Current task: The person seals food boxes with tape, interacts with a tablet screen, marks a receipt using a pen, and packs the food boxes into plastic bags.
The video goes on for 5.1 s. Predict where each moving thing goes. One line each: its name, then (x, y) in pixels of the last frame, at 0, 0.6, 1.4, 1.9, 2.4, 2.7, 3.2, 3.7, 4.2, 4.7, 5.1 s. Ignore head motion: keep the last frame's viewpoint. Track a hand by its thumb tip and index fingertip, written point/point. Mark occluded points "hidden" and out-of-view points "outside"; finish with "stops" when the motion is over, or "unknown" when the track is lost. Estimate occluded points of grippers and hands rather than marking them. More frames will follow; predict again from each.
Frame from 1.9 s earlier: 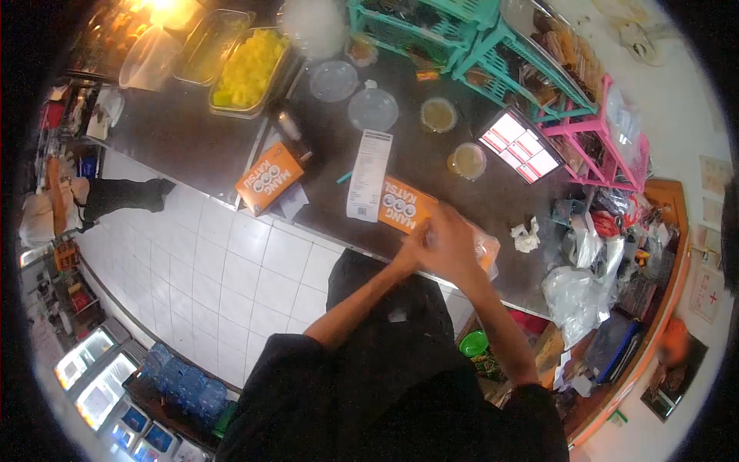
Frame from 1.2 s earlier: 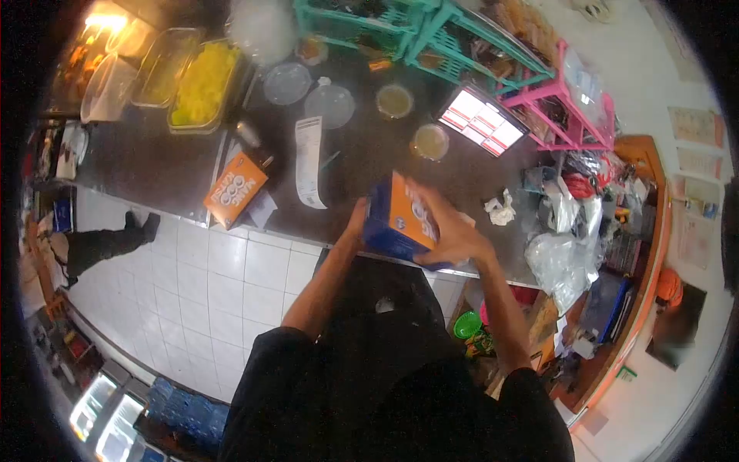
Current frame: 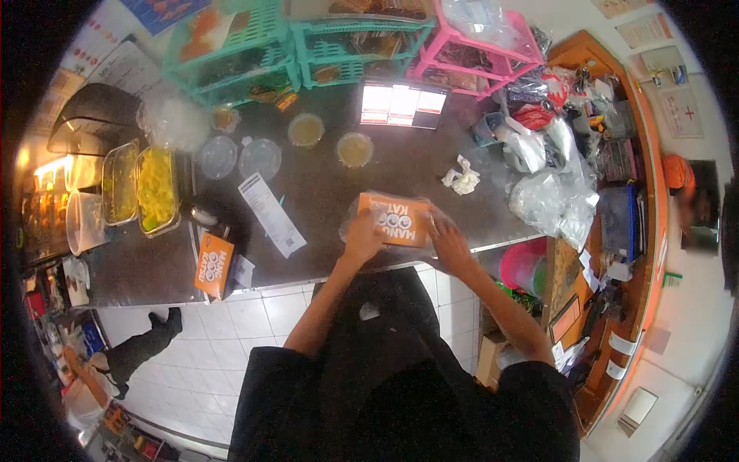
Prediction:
orange and blue food box: (393, 221) (416, 234) (444, 228) (421, 212) (412, 220) (401, 217) (483, 193) (523, 196) (508, 172) (434, 212) (424, 215)
orange and blue food box: hidden hidden hidden hidden hidden hidden hidden (543, 193) (513, 146) (433, 191) (421, 193)
clear plastic bag: (390, 219) (426, 231) (445, 230) (413, 219) (406, 229) (395, 228) (467, 198) (500, 209) (490, 182) (428, 216) (420, 218)
left hand: (384, 232)/(382, 214) (391, 227)/(393, 212) (396, 234)/(404, 239) (382, 263)/(372, 240) (420, 264)/(406, 252) (411, 256)/(409, 249) (471, 181)/(458, 185) (502, 187)/(474, 207) (489, 171)/(472, 186) (419, 201)/(413, 211) (430, 209)/(418, 213)
right hand: (423, 251)/(425, 217) (479, 247)/(480, 236) (493, 228)/(486, 230) (445, 232)/(438, 223) (421, 260)/(415, 253) (464, 262)/(446, 256) (493, 201)/(495, 185) (504, 159)/(482, 138) (519, 150)/(517, 135) (505, 127)/(504, 126) (496, 130)/(496, 129)

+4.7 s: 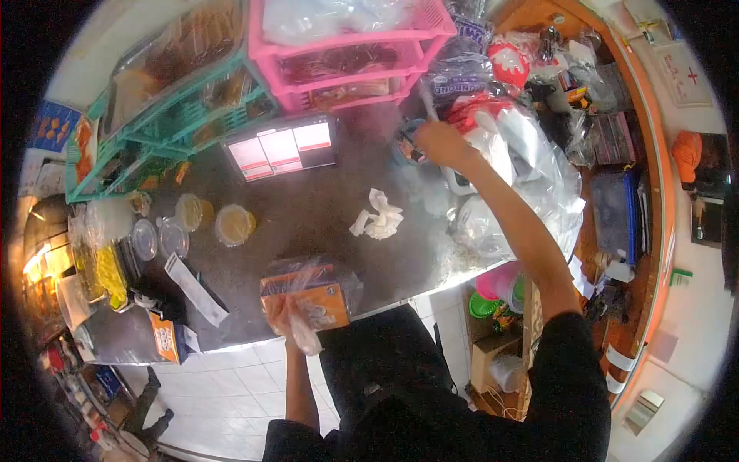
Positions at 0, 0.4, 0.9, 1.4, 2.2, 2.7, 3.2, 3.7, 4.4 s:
orange and blue food box: (307, 303) (305, 300) (305, 297) (305, 297) (303, 297) (289, 305) (303, 295) stops
clear plastic bag: (309, 300) (307, 299) (303, 294) (299, 295) (296, 295) (279, 302) (288, 299) (290, 299) (294, 291)
bunch of twist ties: hidden hidden (434, 131) (312, 202) (322, 205) stops
single twist tie: hidden hidden hidden hidden hidden (265, 271) (276, 295) (284, 295) (281, 303)
left hand: (293, 287)/(295, 294) (314, 289)/(305, 292) (298, 301)/(287, 301) (281, 310)/(284, 305) (283, 317)/(281, 302) (268, 316)/(271, 305) (278, 310)/(278, 300) (284, 316)/(283, 300) (282, 295)/(285, 275)
right hand: (422, 144)/(422, 140) (417, 145)/(418, 143) (448, 129)/(448, 126) (324, 202)/(322, 198) (326, 194)/(324, 194) (274, 281)/(274, 275) (279, 298)/(278, 295) (286, 300)/(285, 295) (290, 323)/(281, 312)

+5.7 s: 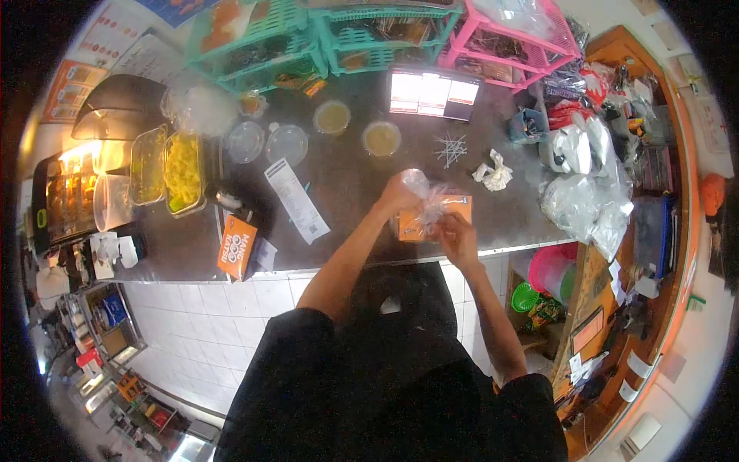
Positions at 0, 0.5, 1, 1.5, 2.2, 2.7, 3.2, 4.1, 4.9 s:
long paper receipt: (297, 201) (297, 201) (293, 206) (334, 240) (278, 255) (289, 239) (389, 244) (394, 229) (406, 229)
black tape dispenser: (231, 200) (231, 200) (231, 200) (236, 181) (254, 183) stops
left hand: (423, 205)/(424, 188) (420, 224)/(425, 209) (241, 221)/(216, 227) (248, 187)/(210, 185) (265, 252)/(271, 237) (277, 219)/(281, 217) (393, 220)/(390, 218) (248, 207)/(280, 209) (396, 205)/(393, 204)
right hand: (437, 228)/(439, 221) (427, 193)/(425, 186) (284, 187)/(295, 178) (329, 240)/(333, 235) (262, 196)/(271, 195) (301, 243)/(308, 243) (419, 262)/(422, 264) (255, 194)/(264, 199) (425, 245)/(437, 240)

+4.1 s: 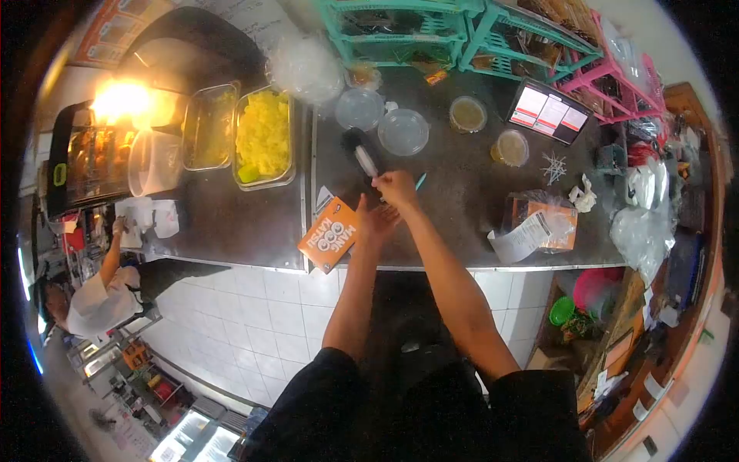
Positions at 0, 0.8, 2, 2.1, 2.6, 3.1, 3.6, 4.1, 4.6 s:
clear plastic bag: hidden hidden (667, 196) (667, 196) (666, 195) (690, 191) (713, 218) (651, 233) (526, 273)
left hand: (359, 191)/(392, 199) (522, 216)/(516, 214) (540, 182)/(531, 184) (555, 179)/(544, 179) (619, 236)/(613, 236) (645, 258)/(640, 256) (698, 233)/(698, 220) (646, 232)/(654, 222) (424, 297)/(424, 293)
right hand: (372, 178)/(377, 185) (532, 256)/(543, 253) (696, 252)/(696, 251) (699, 253)/(700, 252) (656, 211)/(662, 201) (698, 196)/(699, 196) (715, 230)/(718, 218) (643, 265)/(644, 252) (502, 290)/(501, 282)

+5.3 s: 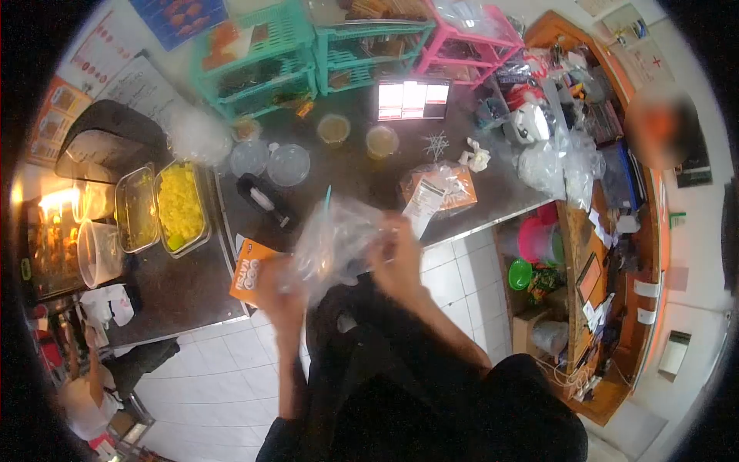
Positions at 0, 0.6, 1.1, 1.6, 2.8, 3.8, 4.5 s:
clear plastic bag: (335, 243) (335, 258) (325, 260) (279, 279) (357, 235) (350, 220) (332, 266)
small whitish plastic packet: hidden hidden hidden hidden (528, 114) (363, 207) hidden
left hand: (301, 267)/(286, 261) (303, 274)/(295, 267) (336, 299)/(346, 281) (268, 286)/(264, 276) (304, 262)/(307, 237) (328, 241)/(326, 225) (325, 261)/(313, 242)
right hand: (368, 239)/(379, 234) (414, 216)/(432, 201) (376, 214)/(377, 175) (333, 243)/(324, 214) (538, 117)/(542, 119) (376, 219)/(370, 211) (260, 286)/(224, 290)

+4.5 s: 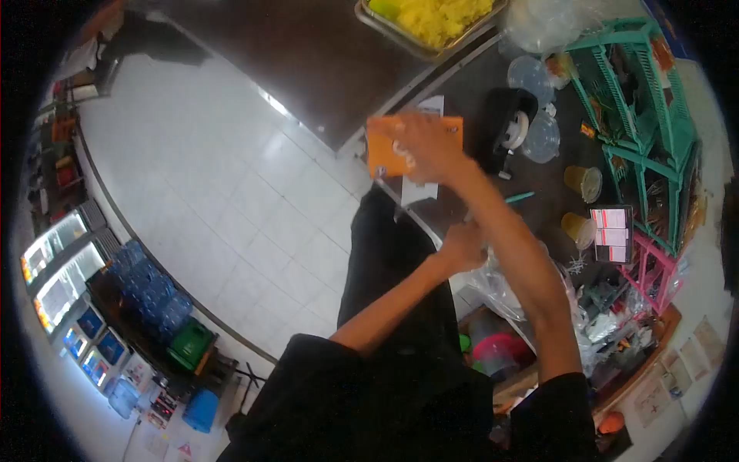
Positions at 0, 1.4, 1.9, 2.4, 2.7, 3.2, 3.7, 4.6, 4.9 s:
orange and blue food box: (415, 146) (530, 280) (512, 270) (504, 244) (501, 242) (628, 283) (606, 329) (501, 252) (507, 248)
single twist tie: hidden hidden hidden hidden hidden hidden hidden (605, 307) (542, 274)
clear plastic bag: (497, 275) (547, 299) (529, 282) (509, 260) (493, 262) (618, 305) (614, 323) (492, 246) (509, 264)
left hand: (484, 249)/(499, 225) (523, 296)/(527, 285) (565, 321)/(572, 304) (525, 265)/(522, 237) (513, 264)/(503, 233) (625, 296)/(652, 274) (624, 309)/(653, 288) (499, 252)/(502, 243) (497, 263)/(507, 253)
right hand: (406, 170)/(376, 122) (574, 335)/(576, 328) (564, 305)/(568, 309) (505, 322)/(507, 314) (552, 321)/(562, 300) (500, 339)/(505, 327) (567, 338)/(574, 326) (606, 304)/(607, 302) (538, 278)/(543, 272)

